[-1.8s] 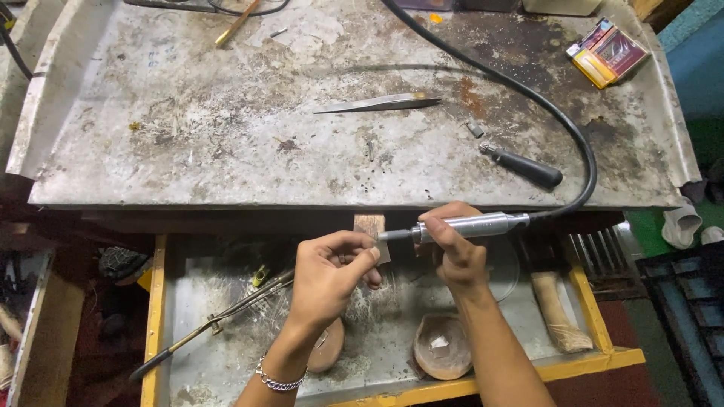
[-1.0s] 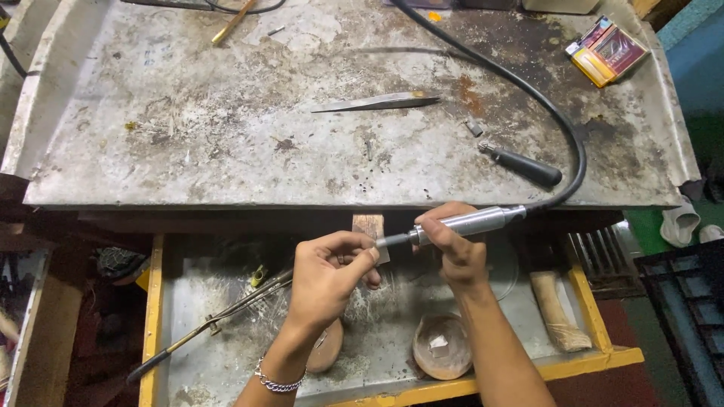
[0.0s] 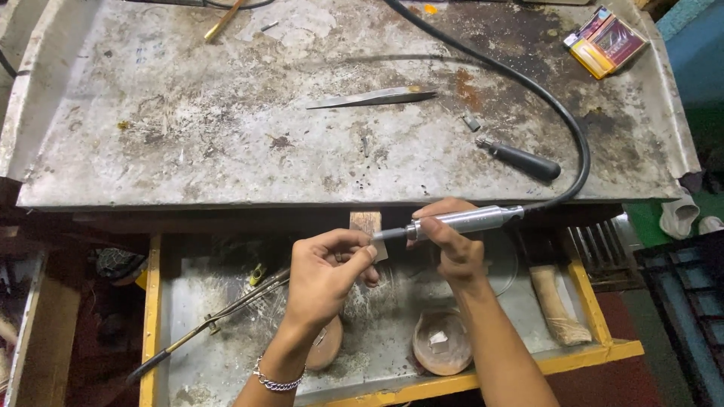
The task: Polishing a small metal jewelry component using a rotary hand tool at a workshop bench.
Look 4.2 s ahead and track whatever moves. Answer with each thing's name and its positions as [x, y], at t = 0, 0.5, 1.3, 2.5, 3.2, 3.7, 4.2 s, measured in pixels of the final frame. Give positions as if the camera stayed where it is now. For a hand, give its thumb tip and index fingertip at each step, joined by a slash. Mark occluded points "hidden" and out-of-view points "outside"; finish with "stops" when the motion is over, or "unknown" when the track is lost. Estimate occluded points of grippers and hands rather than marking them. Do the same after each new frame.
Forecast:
right hand: [413, 214]/[408, 222] [422, 215]/[413, 227] [425, 216]/[417, 225] [432, 210]/[422, 219] [432, 212]/[422, 222] [427, 216]/[419, 224] [425, 216]/[417, 225]

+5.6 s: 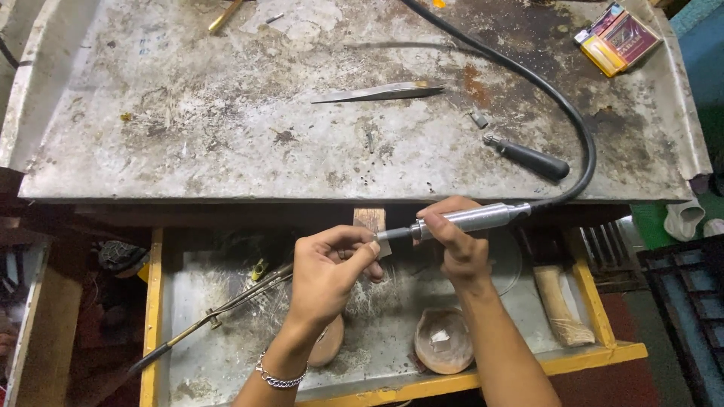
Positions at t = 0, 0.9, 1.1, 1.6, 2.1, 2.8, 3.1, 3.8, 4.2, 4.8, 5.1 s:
silver rotary tool handpiece with black flexible shaft: [467, 220] [471, 220] [471, 224] [491, 226] [470, 237] [464, 240] [464, 241] [473, 242] [497, 234] [492, 220] [490, 219]
small square metal jewelry piece: [382, 246] [382, 245] [381, 243] [380, 244] [380, 249] [397, 253] [397, 250] [376, 248] [366, 242] [376, 231] [382, 233]
left hand: [376, 245]/[379, 239] [377, 245]/[378, 238] [377, 245]/[378, 238] [374, 244]/[374, 238] [377, 251]/[379, 243] [385, 259]/[390, 247] [387, 255]/[388, 240] [375, 248]/[374, 247] [364, 245]/[366, 223] [376, 238]/[375, 232] [378, 235]/[383, 229]
right hand: [427, 210]/[418, 219] [428, 219]/[420, 225] [428, 220]/[420, 229] [466, 229]/[445, 222] [431, 237]/[434, 226] [407, 248]/[423, 232] [404, 249]/[419, 231] [424, 239]/[428, 222] [457, 229]/[451, 214] [452, 214]/[453, 207] [450, 213]/[449, 211]

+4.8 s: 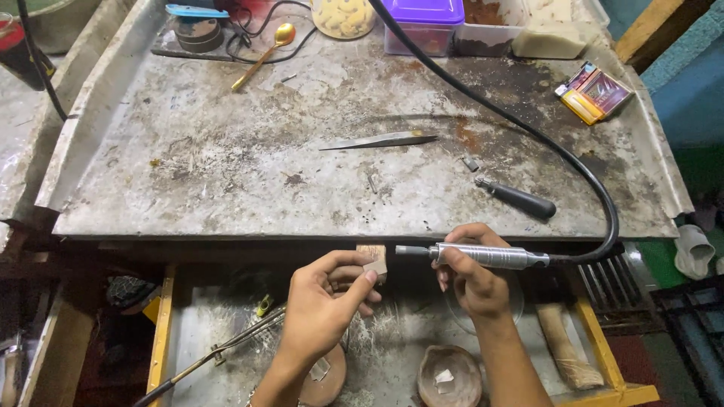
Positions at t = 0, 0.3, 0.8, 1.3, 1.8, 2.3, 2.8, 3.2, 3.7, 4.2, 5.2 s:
small square metal jewelry piece: [376, 266] [381, 268] [383, 268] [386, 278] [386, 276] [392, 281] [393, 284] [389, 281] [383, 269] stops
left hand: [375, 272]/[375, 267] [378, 270]/[383, 264] [380, 267]/[383, 266] [379, 280]/[391, 264] [381, 279]/[391, 254] [382, 284]/[399, 257] [385, 284]/[404, 266] [383, 280]/[386, 246] [380, 270]/[382, 260] stops

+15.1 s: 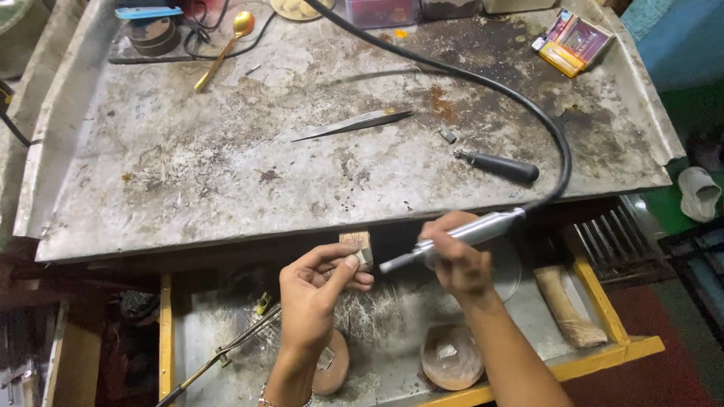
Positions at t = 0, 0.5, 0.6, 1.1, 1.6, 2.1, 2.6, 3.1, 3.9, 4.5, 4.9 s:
silver rotary tool handpiece with black flexible shaft: [467, 235] [473, 244] [470, 245] [464, 247] [470, 238] [461, 226] [461, 226] [457, 228] stops
small square metal jewelry piece: [362, 259] [348, 259] [337, 256] [332, 257] [347, 259] [356, 256] stops
left hand: [357, 258]/[360, 252] [344, 261]/[349, 248] [337, 261]/[338, 254] [336, 262]/[336, 241] [344, 264]/[345, 254] [353, 259]/[354, 253] [359, 258]/[359, 253] stops
right hand: [429, 238]/[426, 241] [441, 250]/[433, 248] [438, 251]/[430, 250] [434, 252]/[426, 250] [439, 236]/[430, 238] [424, 220]/[421, 225] [425, 222]/[421, 228] [420, 225]/[416, 229] stops

